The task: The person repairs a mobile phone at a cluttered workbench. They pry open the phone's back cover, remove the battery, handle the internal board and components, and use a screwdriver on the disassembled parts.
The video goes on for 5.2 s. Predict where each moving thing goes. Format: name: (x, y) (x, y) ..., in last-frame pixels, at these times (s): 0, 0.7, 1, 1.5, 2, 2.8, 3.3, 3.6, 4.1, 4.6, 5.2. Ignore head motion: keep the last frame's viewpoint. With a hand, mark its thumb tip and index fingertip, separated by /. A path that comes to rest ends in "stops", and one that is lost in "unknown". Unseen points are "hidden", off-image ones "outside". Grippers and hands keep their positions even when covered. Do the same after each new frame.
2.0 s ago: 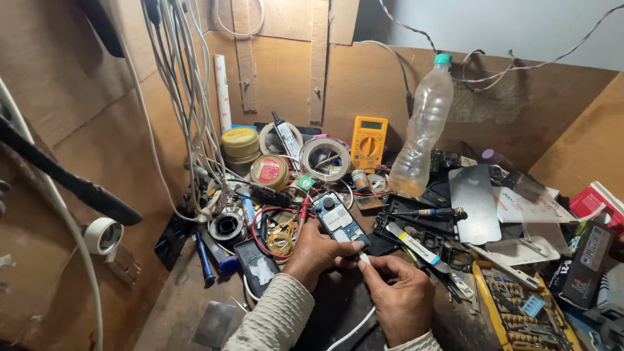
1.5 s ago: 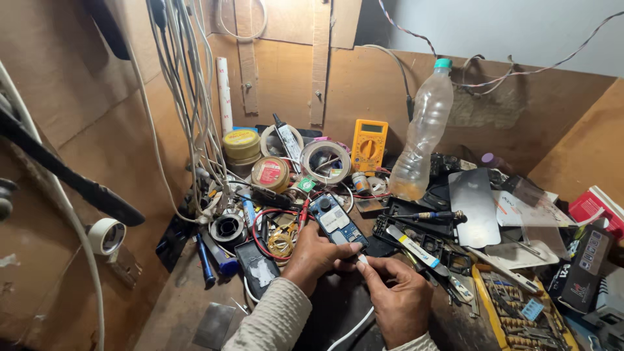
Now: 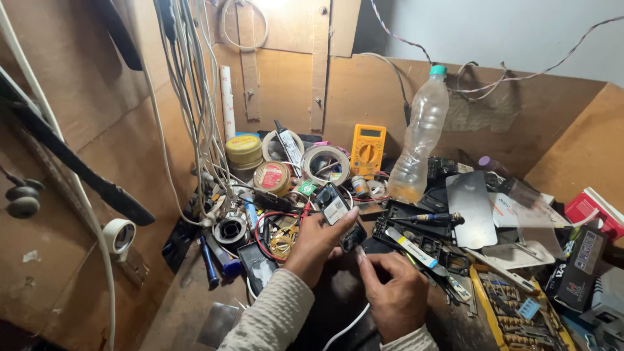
white charging cable: (351, 325) (341, 295) (342, 293) (343, 294) (342, 293) (343, 300) (347, 304) stops
left hand: (354, 215)/(352, 223) (344, 218)/(349, 210) (342, 225)/(349, 215) (346, 226)/(351, 215) (349, 228)/(352, 215) (349, 238)/(352, 229) (345, 244)/(343, 234) stops
right hand: (363, 258)/(367, 259) (354, 250)/(363, 255) (354, 255)/(364, 259) (354, 258)/(364, 259) (355, 258)/(364, 260) (347, 263)/(354, 268) stops

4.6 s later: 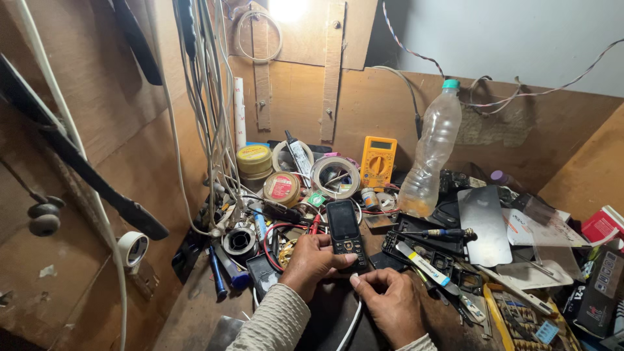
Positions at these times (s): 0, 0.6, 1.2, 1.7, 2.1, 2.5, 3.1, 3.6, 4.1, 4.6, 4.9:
white charging cable: (354, 320) (355, 321) (354, 322) (353, 323) (354, 325) (354, 324) (355, 325) (352, 327) (353, 336) stops

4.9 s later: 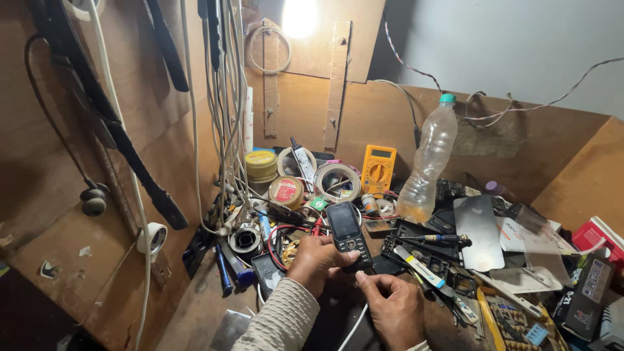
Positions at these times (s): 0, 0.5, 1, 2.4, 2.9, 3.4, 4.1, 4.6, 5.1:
black phone front housing with keypad: (347, 235) (349, 234) (350, 232) (305, 204) (308, 222) (357, 240) (359, 261) (358, 272) (359, 273)
white charging cable: (357, 323) (357, 322) (361, 322) (302, 269) stops
yellow and black screwdriver: hidden hidden hidden hidden hidden hidden (445, 306) (431, 301) (418, 297)
left hand: (355, 255)/(354, 247) (358, 254)/(355, 245) (358, 254)/(356, 246) (323, 221)/(319, 215) (320, 241)/(318, 230) (363, 257)/(355, 240) (353, 249)/(367, 259) (339, 252)/(358, 256) (339, 255)/(357, 253)
right hand: (360, 276)/(364, 284) (362, 275)/(365, 283) (363, 274)/(364, 282) (309, 206)/(302, 204) (361, 232)/(352, 230) (398, 287)/(388, 284) (368, 293)/(375, 282) (415, 272)/(424, 265) (408, 266)/(422, 264)

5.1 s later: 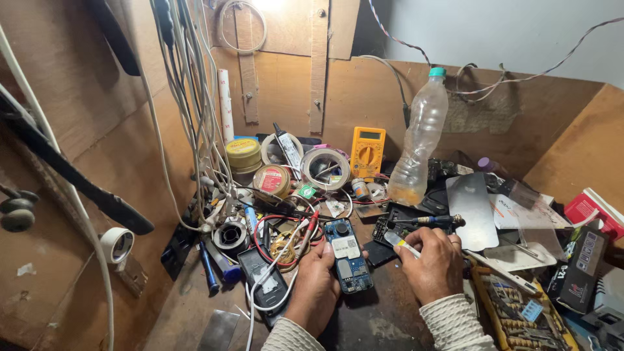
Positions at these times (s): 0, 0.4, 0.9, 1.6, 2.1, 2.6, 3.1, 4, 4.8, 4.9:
blue phone circuit board: (348, 256) (348, 255) (347, 254) (347, 255) (342, 253) (329, 262) (332, 264) (346, 265) (352, 272) (352, 273)
black phone front housing with keypad: (350, 258) (349, 257) (347, 256) (347, 257) (347, 251) (348, 256) (357, 261) (416, 241) (409, 234) (409, 234)
small phone LCD screen: hidden hidden hidden hidden hidden (320, 245) (324, 246) (344, 247) (354, 253) (354, 253)
white, yellow and blue pry tool: (407, 248) (404, 264) (386, 269) (380, 268) (365, 270) (372, 269) (380, 269) (445, 240) (443, 251) (443, 251)
left hand: (329, 242)/(347, 238) (329, 243)/(347, 239) (328, 242)/(344, 236) (329, 246)/(337, 230) (315, 235)/(333, 222) (296, 233)/(342, 234) (301, 238)/(338, 225) (325, 239)/(350, 240) (337, 244)/(358, 240) (338, 244)/(360, 242)
right hand: (399, 248)/(412, 245) (401, 249)/(407, 240) (379, 266)/(379, 251) (375, 263)/(377, 249) (363, 269)/(360, 257) (361, 265)/(368, 254) (368, 264)/(373, 274) (440, 242)/(449, 241) (362, 236)/(362, 231) (364, 235)/(365, 231)

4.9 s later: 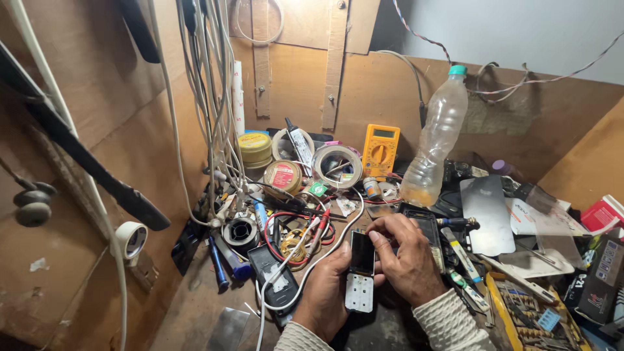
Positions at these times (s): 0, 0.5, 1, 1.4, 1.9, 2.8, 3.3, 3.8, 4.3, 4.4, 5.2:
blue phone circuit board: (360, 273) (361, 277) (360, 275) (361, 276) (361, 271) (361, 272) (362, 267) (356, 262) (353, 249) (357, 254) (376, 249)
small phone LCD screen: (363, 253) (365, 256) (363, 253) (366, 255) (384, 252) (397, 258) (400, 259) (404, 261) (419, 252) (413, 251) (388, 259)
left hand: (346, 243)/(368, 241) (349, 246)/(372, 247) (347, 244)/(367, 243) (346, 243)/(367, 243) (346, 244)/(363, 246) (348, 245)/(371, 245) (360, 249)/(371, 244) (353, 250)/(358, 247) (349, 237)/(345, 234) (347, 236)/(342, 228) (383, 245)/(384, 244)
right hand: (373, 234)/(374, 230) (375, 230)/(376, 229) (366, 240)/(370, 235) (360, 258)/(373, 236) (395, 248)/(395, 237) (408, 283)/(407, 273) (410, 297)/(408, 282) (413, 294)/(412, 285) (427, 276)/(431, 271) (423, 273)/(427, 269) (556, 299)/(562, 293)

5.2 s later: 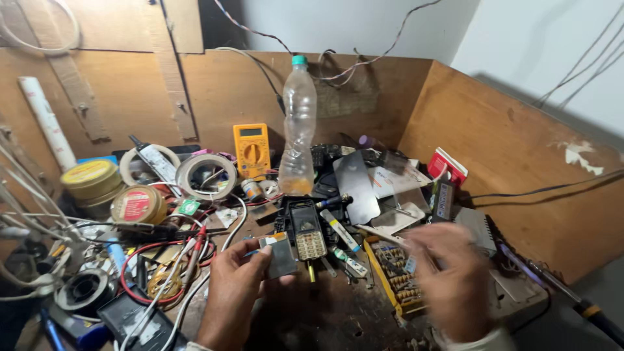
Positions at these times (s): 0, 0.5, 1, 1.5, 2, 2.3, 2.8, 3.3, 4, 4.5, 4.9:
small phone LCD screen: (278, 256) (288, 258) (285, 262) (284, 265) (268, 261) (265, 263) (271, 264) (267, 264) (217, 269) (221, 273) (224, 273)
left hand: (268, 244)/(273, 243) (280, 250)/(289, 246) (276, 252)/(284, 252) (276, 252)/(284, 254) (264, 253)/(267, 246) (265, 261)/(261, 244) (271, 265)/(267, 251) (266, 262)/(265, 252) (223, 254)/(224, 248) (237, 265)/(234, 265) (236, 269)/(236, 267)
right hand: (408, 246)/(410, 239) (466, 249)/(471, 245) (488, 268)/(501, 263) (480, 264)/(493, 266) (485, 260)/(497, 262) (479, 256)/(495, 257) (478, 251)/(491, 260) (476, 248)/(491, 257) (437, 253)/(447, 252) (342, 286)/(352, 281) (328, 291)/(337, 284)

